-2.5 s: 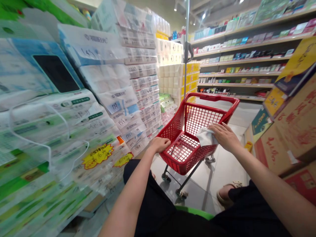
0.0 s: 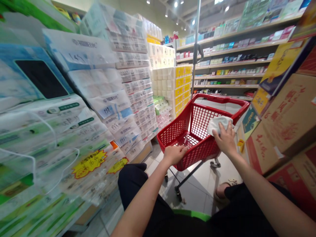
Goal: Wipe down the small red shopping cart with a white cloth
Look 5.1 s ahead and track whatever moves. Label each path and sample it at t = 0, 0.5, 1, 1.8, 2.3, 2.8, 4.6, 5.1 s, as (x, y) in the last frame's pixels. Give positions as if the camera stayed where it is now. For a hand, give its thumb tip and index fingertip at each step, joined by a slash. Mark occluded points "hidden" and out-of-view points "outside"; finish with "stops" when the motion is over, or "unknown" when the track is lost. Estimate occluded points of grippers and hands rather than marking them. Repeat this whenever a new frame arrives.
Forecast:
small red shopping cart: (197, 134) (197, 134) (193, 133) (189, 133) (189, 132) (191, 132) (188, 133) (183, 133)
white cloth: (218, 126) (216, 128) (198, 141) (194, 143) (196, 143) (198, 143) (226, 146) (206, 160)
left hand: (188, 148)/(184, 152) (193, 157)/(191, 154) (191, 157)/(188, 154) (188, 159)/(185, 156) (193, 158)/(188, 155) (199, 160)/(193, 157) (200, 160)/(200, 149) (200, 157)/(202, 151)
right hand: (214, 132)/(219, 123) (213, 131)/(217, 129) (198, 143)/(201, 141) (194, 147)/(197, 146) unknown

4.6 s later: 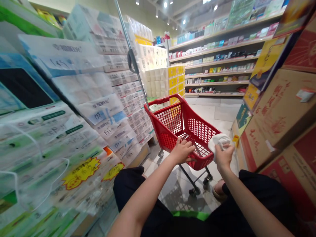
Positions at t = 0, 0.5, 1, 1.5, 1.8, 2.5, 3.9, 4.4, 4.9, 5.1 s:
small red shopping cart: (181, 133) (176, 134) (175, 134) (178, 137) (180, 137) (175, 135) (173, 137) (177, 136) stops
white cloth: (219, 144) (200, 159) (207, 156) (219, 142) (208, 136) (198, 148) (194, 155) (195, 157) (184, 157) (186, 159)
left hand: (194, 160)/(193, 149) (194, 156)/(196, 150) (198, 161)/(197, 154) (195, 170)/(192, 162) (191, 169)/(187, 164) (193, 152)/(185, 155) (186, 169)/(183, 157) (182, 162)/(179, 145) (178, 161)/(178, 145) (171, 157)/(178, 153)
right hand: (217, 145)/(224, 143) (193, 167)/(193, 159) (206, 150)/(214, 143) (215, 135)/(215, 131) (202, 131)/(204, 127) (198, 152)/(193, 141) (193, 151)/(188, 146) (191, 156)/(191, 154) (190, 143)/(183, 143) (193, 142)/(185, 140)

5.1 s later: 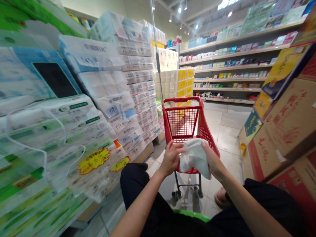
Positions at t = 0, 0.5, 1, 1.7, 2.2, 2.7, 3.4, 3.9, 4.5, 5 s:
small red shopping cart: (189, 135) (189, 135) (187, 135) (192, 137) (193, 137) (194, 138) (193, 140) (191, 139) (183, 134) (181, 132)
white cloth: (195, 157) (181, 167) (177, 162) (178, 154) (175, 136) (176, 147) (165, 122) (169, 136) (167, 135) (168, 147)
left hand: (180, 154)/(186, 151) (183, 145)/(180, 137) (200, 167)/(195, 163) (182, 150)/(186, 150) (182, 141)/(182, 143) (191, 157)/(188, 158) (169, 122)/(169, 124) (177, 139)/(179, 141) (172, 136)/(174, 139) (177, 154)/(178, 148)
right hand: (202, 142)/(194, 140) (193, 147)/(190, 138) (198, 148)/(195, 146) (205, 153)/(206, 158) (204, 152)/(206, 157) (196, 157)/(198, 162) (185, 169)/(191, 172) (181, 164)/(187, 167) (205, 158)/(207, 153) (196, 150)/(200, 149)

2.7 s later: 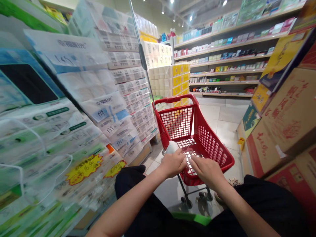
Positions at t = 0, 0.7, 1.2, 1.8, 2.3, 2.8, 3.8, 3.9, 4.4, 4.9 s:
small red shopping cart: (190, 140) (189, 142) (186, 141) (179, 135) (176, 132) (174, 135) (189, 134) (190, 132) (192, 136) (192, 139)
white cloth: (171, 149) (159, 122) (164, 138) (162, 137) (163, 150) (162, 158) (185, 164) (177, 165) (168, 162) (183, 173)
left hand: (187, 161)/(184, 161) (163, 122)/(163, 124) (172, 141)/(174, 143) (167, 137)/(170, 140) (173, 157)/(174, 151) (177, 166)/(181, 159) (181, 157)/(184, 147) (171, 146)/(175, 140) (164, 143)/(169, 143) (162, 147)/(165, 152)
right hand: (192, 161)/(194, 165) (180, 175)/(188, 176) (177, 169)/(184, 171) (202, 160)/(204, 154) (193, 152)/(197, 150) (187, 163)/(191, 159) (191, 159)/(187, 148) (179, 159)/(180, 151) (166, 155)/(168, 154) (183, 171)/(183, 168)

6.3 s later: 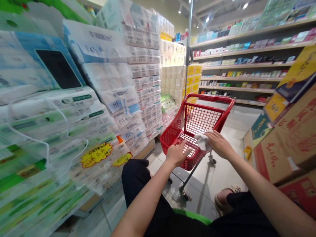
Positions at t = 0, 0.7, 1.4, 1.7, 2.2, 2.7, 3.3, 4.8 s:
small red shopping cart: (196, 134) (199, 135) (204, 136) (204, 137) (204, 136) (203, 135) (202, 131) (198, 133)
white cloth: (202, 142) (205, 139) (188, 152) (209, 145) (223, 132) (194, 160) (208, 150) (183, 149)
left hand: (191, 150)/(185, 142) (175, 139)/(172, 143) (176, 140)/(172, 145) (176, 140)/(173, 147) (185, 143)/(182, 148) (191, 146)/(188, 147) (192, 150)/(188, 143) (189, 157)/(190, 154)
right hand: (205, 141)/(202, 136) (207, 140)/(203, 134) (191, 151)/(187, 145) (213, 145)/(208, 138) (222, 134)/(218, 129) (194, 159)/(190, 154) (205, 154)/(206, 148) (212, 152)/(208, 148)

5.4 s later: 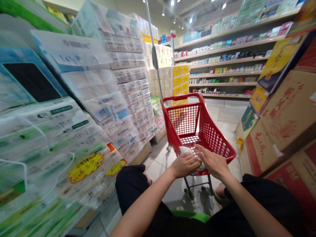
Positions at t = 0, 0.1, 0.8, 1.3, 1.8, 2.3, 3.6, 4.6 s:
small red shopping cart: (193, 135) (194, 137) (193, 138) (192, 139) (190, 140) (186, 138) (178, 131) (179, 132)
white cloth: (190, 158) (191, 160) (179, 141) (176, 142) (158, 118) (168, 140) (172, 153) (165, 151)
left hand: (201, 171)/(202, 165) (197, 171)/(199, 166) (185, 146)/(184, 146) (181, 146)/(181, 148) (165, 123)/(165, 122) (176, 147)/(178, 149) (171, 153)/(176, 151) (166, 153)/(168, 151)
right hand: (200, 154)/(196, 146) (202, 156)/(198, 147) (198, 159)/(198, 156) (198, 162)/(199, 163) (192, 165)/(195, 165) (188, 160)/(190, 161) (189, 152)/(196, 149) (193, 159)/(190, 148)

